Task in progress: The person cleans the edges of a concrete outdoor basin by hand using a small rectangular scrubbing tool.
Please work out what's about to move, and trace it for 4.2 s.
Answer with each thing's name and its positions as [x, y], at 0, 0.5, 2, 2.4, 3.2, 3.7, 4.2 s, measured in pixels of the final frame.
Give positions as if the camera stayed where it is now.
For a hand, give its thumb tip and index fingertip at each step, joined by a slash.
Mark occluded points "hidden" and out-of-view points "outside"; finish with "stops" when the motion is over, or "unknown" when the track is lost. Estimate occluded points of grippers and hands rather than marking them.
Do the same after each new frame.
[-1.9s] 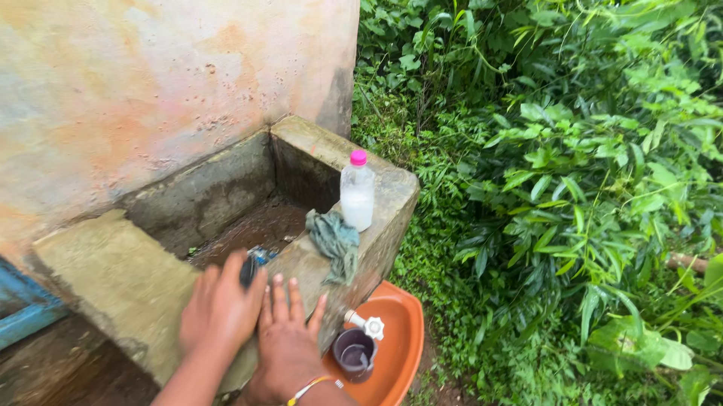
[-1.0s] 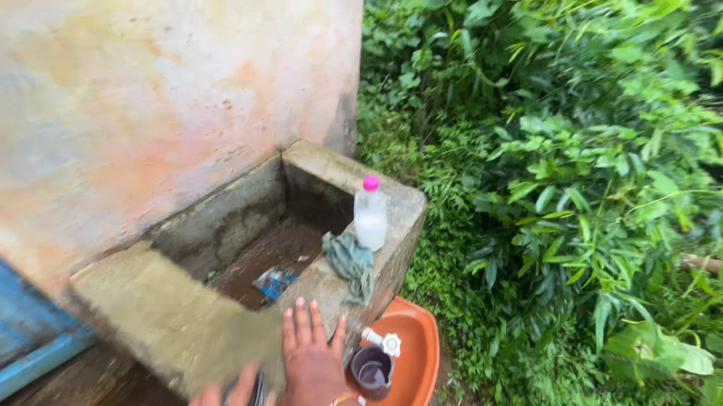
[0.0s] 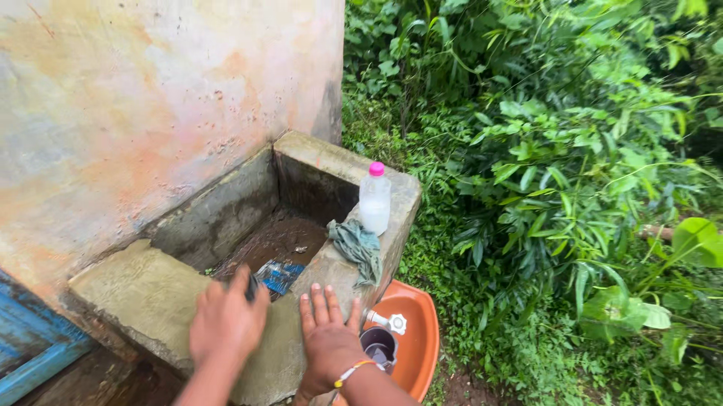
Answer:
dark scrubbing brush: [247, 291] [249, 286] [275, 370] [293, 283] [287, 352] [309, 298] [335, 256]
left hand: [265, 290]/[244, 269] [267, 287]/[243, 263] [296, 362]/[272, 326] [305, 288]/[284, 263] [305, 354]/[290, 319] [325, 299]/[309, 271] [349, 258]/[333, 239]
right hand: outside/[309, 294] outside/[297, 293] [289, 371]/[294, 280] [281, 395]/[309, 285] [313, 354]/[344, 279] [304, 370]/[339, 282] [306, 382]/[345, 285]

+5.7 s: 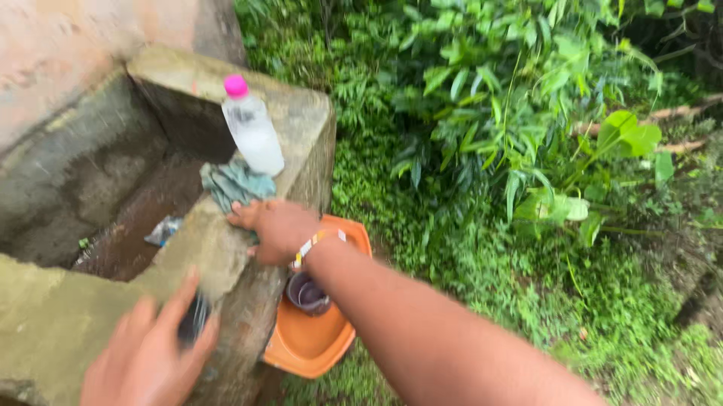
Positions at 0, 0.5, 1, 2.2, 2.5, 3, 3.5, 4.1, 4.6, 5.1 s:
dark scrubbing brush: [193, 319] [201, 349] [181, 320] [202, 318] [215, 220] [180, 283] [166, 350] [170, 330] [177, 268] [207, 216]
left hand: [215, 331]/[194, 278] [216, 370]/[213, 294] [212, 328]/[184, 261] [221, 325]/[205, 261] [235, 225]/[207, 188] [200, 285]/[177, 240] [192, 351]/[170, 299] [196, 318]/[175, 271] [195, 267]/[173, 225] [223, 218]/[204, 185]
right hand: [256, 252]/[232, 217] [266, 249]/[238, 205] [270, 246]/[238, 193] [266, 248]/[234, 198] [270, 257]/[239, 204] [262, 257]/[239, 200] [263, 250]/[237, 198] [258, 257]/[244, 202] [263, 261]/[244, 206] [262, 261]/[243, 203]

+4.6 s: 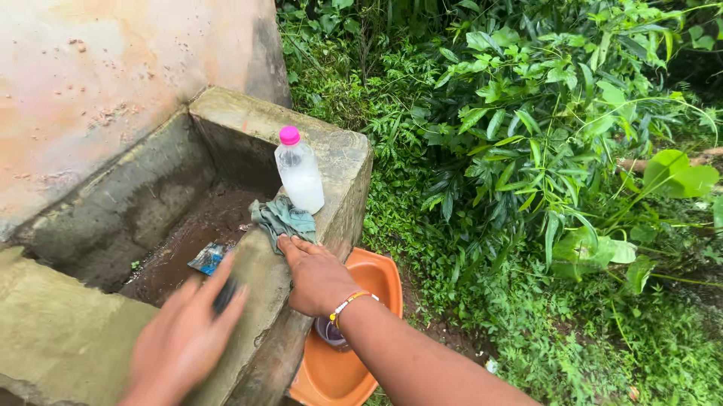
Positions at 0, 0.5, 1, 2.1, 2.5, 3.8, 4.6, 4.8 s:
dark scrubbing brush: [224, 295] [252, 246] [240, 219] [173, 327] [169, 316] [136, 329] [104, 361] [78, 317]
teal cloth rag: [282, 220] [282, 220] [282, 220] [267, 248] [214, 317] [188, 337] [172, 349] [172, 349]
left hand: [239, 296]/[221, 254] [266, 249]/[250, 216] [255, 224]/[239, 198] [195, 322]/[183, 303] [190, 306]/[161, 284] [166, 314]/[114, 305] [146, 333]/[93, 348] [131, 294]/[76, 301]
right hand: [300, 290]/[284, 236] [299, 291]/[284, 233] [298, 290]/[281, 232] [278, 307]/[254, 288] [207, 358]/[231, 298] [181, 380]/[177, 326] [276, 268]/[264, 232] [280, 266]/[266, 233]

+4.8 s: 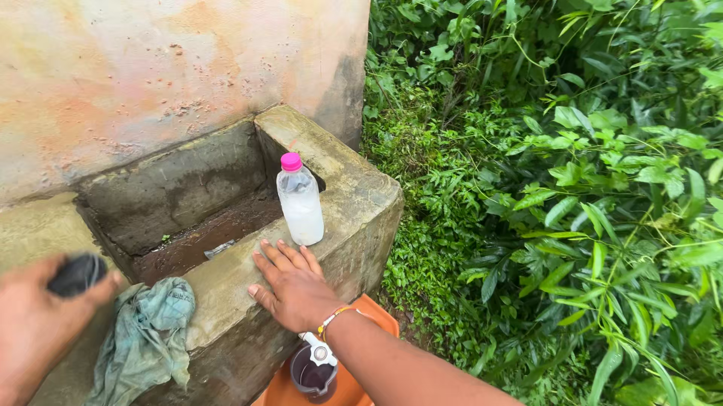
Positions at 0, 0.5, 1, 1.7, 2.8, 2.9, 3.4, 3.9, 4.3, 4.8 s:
dark scrubbing brush: [77, 277] [247, 258] [258, 253] [261, 254] [223, 243] [224, 240] [228, 238] [228, 240] [232, 242] [244, 253]
plastic bottle with pink cap: [299, 201] [299, 201] [299, 201] [283, 200] outside outside outside outside [34, 291] [34, 291]
left hand: [122, 273]/[85, 263] [269, 267]/[240, 233] [273, 260]/[263, 221] [272, 260]/[242, 225] [245, 257]/[212, 226] [245, 256]/[212, 226] [248, 256]/[216, 223] [250, 256]/[218, 225] [249, 258]/[217, 227] [264, 253]/[218, 232]
right hand: [251, 291]/[257, 255] [263, 294]/[272, 234] [318, 273]/[317, 250] [278, 230]/[293, 204] outside/[22, 303] outside/[20, 315] outside/[22, 308] [21, 349]/[75, 291] [59, 324]/[66, 249] [285, 248]/[276, 219]

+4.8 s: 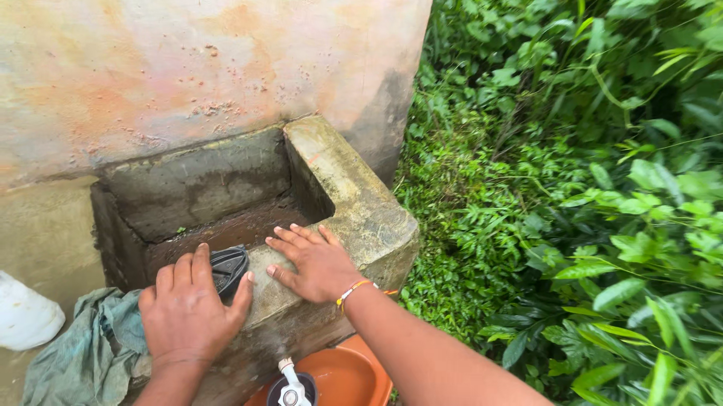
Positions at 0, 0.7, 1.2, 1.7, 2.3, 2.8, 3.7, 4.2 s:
dark scrubbing brush: [225, 274] [227, 267] [217, 260] [237, 266] [245, 231] [267, 221] [243, 234] hidden
left hand: [246, 278]/[202, 247] [244, 270]/[204, 250] [239, 263]/[193, 245] [260, 269]/[216, 251] [271, 230]/[231, 227] [281, 211]/[250, 208] [263, 236]/[244, 244] [287, 219]/[269, 232]
right hand: [271, 273]/[272, 239] [274, 268]/[287, 229] [275, 255]/[283, 225] [281, 259]/[282, 234] [297, 250]/[292, 216] [300, 244]/[294, 225] [313, 242]/[307, 203] [313, 240]/[306, 205]

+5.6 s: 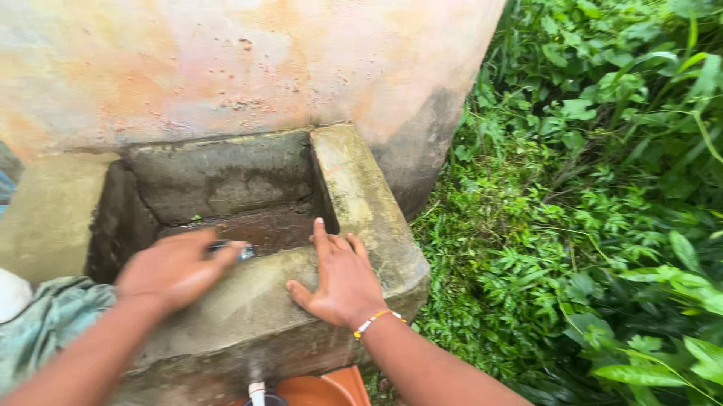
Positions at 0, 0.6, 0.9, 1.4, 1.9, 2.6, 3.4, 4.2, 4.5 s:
dark scrubbing brush: [228, 250] [230, 235] [276, 238] [302, 256] [330, 276] hidden hidden [320, 311] [219, 302]
left hand: [240, 248]/[212, 253] [250, 237]/[223, 233] [291, 238]/[267, 244] [320, 242]/[307, 244] [324, 264]/[306, 261] [283, 310]/[263, 317] [229, 315]/[211, 323] [328, 297]/[307, 294] [240, 295]/[217, 301]
right hand: [290, 289]/[325, 219] [289, 283]/[325, 214] [295, 279]/[327, 212] [328, 245]/[325, 220] [334, 269]/[317, 232] [325, 275]/[314, 242] [329, 271]/[315, 240] [325, 267]/[314, 238] [327, 263]/[316, 233]

